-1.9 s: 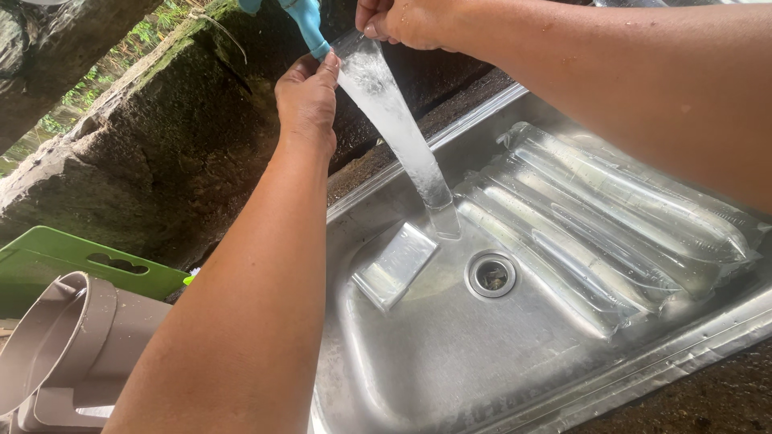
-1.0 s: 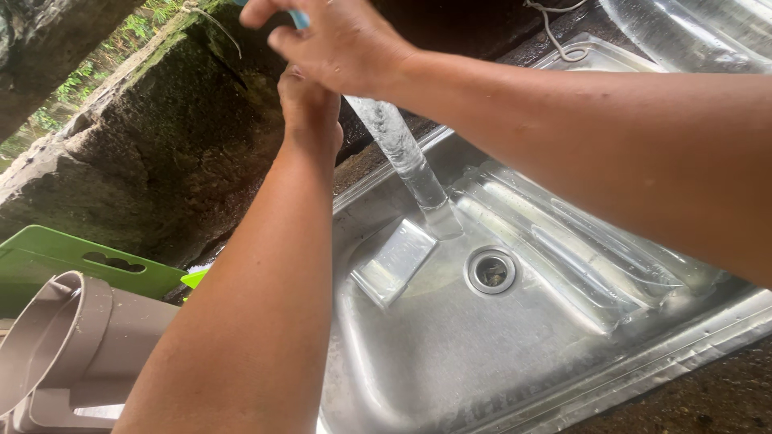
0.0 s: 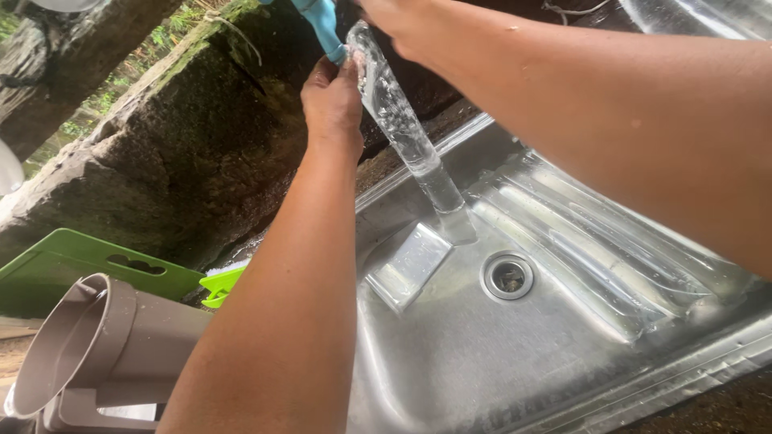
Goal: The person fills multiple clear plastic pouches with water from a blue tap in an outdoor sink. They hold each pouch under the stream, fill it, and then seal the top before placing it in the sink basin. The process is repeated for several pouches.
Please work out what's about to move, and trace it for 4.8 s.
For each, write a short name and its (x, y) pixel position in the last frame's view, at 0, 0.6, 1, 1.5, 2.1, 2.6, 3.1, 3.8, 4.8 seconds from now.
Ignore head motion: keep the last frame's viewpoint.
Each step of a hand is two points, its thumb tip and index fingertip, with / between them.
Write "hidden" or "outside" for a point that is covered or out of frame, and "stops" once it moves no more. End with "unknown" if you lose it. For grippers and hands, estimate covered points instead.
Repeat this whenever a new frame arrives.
clear plastic pouch: (408, 135) (434, 134) (429, 161) (452, 171) (493, 293) (538, 304) (569, 279) (585, 313) (551, 276)
left hand: (355, 59)/(353, 50) (374, 69)/(354, 71) (386, 89)/(372, 77) (337, 54)/(384, 45) (448, 117)/(478, 129) (456, 191)/(457, 181) (559, 175)/(522, 130) (580, 260)/(606, 257) (515, 175)/(491, 200)
right hand: outside (387, 74)/(373, 58) (370, 75)/(367, 75) (422, 29)/(343, 37) (439, 262)/(413, 158) (503, 247)/(470, 190) (497, 136)/(494, 149) (539, 209)/(519, 220) (534, 230)/(516, 238)

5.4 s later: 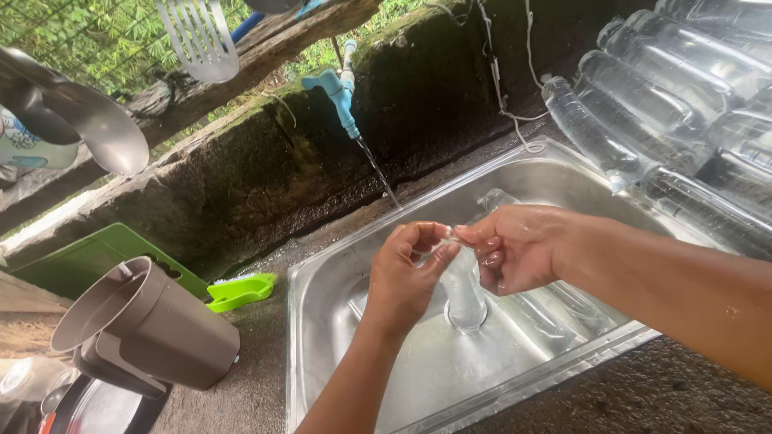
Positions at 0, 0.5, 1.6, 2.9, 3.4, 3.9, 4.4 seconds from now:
clear plastic pouch: (463, 280) (450, 275) (449, 263) (454, 258) (439, 225) (480, 229) (535, 252)
left hand: (452, 242)/(445, 236) (427, 230)/(424, 232) (431, 218)/(424, 217) (440, 199)/(433, 216) (420, 159)/(416, 173) (387, 211)/(388, 215) (403, 326)/(401, 301)
right hand: (457, 229)/(470, 237) (436, 227)/(430, 224) (442, 209)/(443, 206) (429, 192)/(431, 198) (429, 219)/(447, 161) (482, 250)/(482, 202) (530, 269)/(508, 233)

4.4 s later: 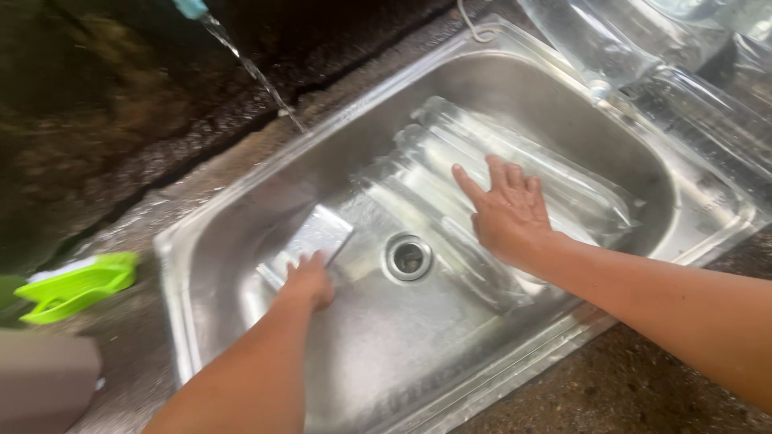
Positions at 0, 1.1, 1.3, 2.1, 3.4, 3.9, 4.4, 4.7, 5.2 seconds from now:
clear plastic pouch: hidden (286, 363) (231, 406) outside (273, 79) (274, 77) (265, 82) (267, 96) (276, 91)
clear plastic pouch: hidden hidden (341, 300) hidden (295, 300) stops
left hand: (326, 282)/(321, 252) (231, 291)/(278, 286) (176, 367)/(183, 339) (139, 365)/(180, 284) outside unknown
right hand: (482, 216)/(454, 169) (263, 393)/(285, 325) (282, 345)/(291, 324) (228, 337)/(224, 332) outside outside outside outside outside

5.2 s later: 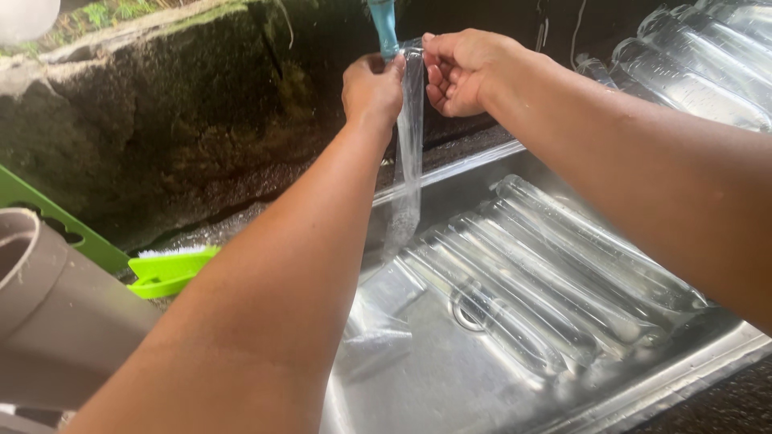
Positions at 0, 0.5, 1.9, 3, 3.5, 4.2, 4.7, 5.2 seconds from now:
clear plastic pouch: (408, 151) (404, 155) (398, 157) (396, 165) (397, 157) (400, 159) (411, 160) (405, 183)
left hand: (400, 58)/(389, 61) (393, 57)/(393, 60) (389, 57)/(388, 56) (389, 61)/(387, 59) (389, 64)/(390, 55) (341, 38)/(328, 22) outside (351, 56)/(360, 67)
right hand: (425, 36)/(431, 53) (427, 57)/(410, 44) (419, 51)/(421, 42) (418, 68)/(412, 64) (419, 63)/(425, 48) (414, 56)/(416, 56) (415, 71)/(420, 67) (419, 98)/(420, 100)

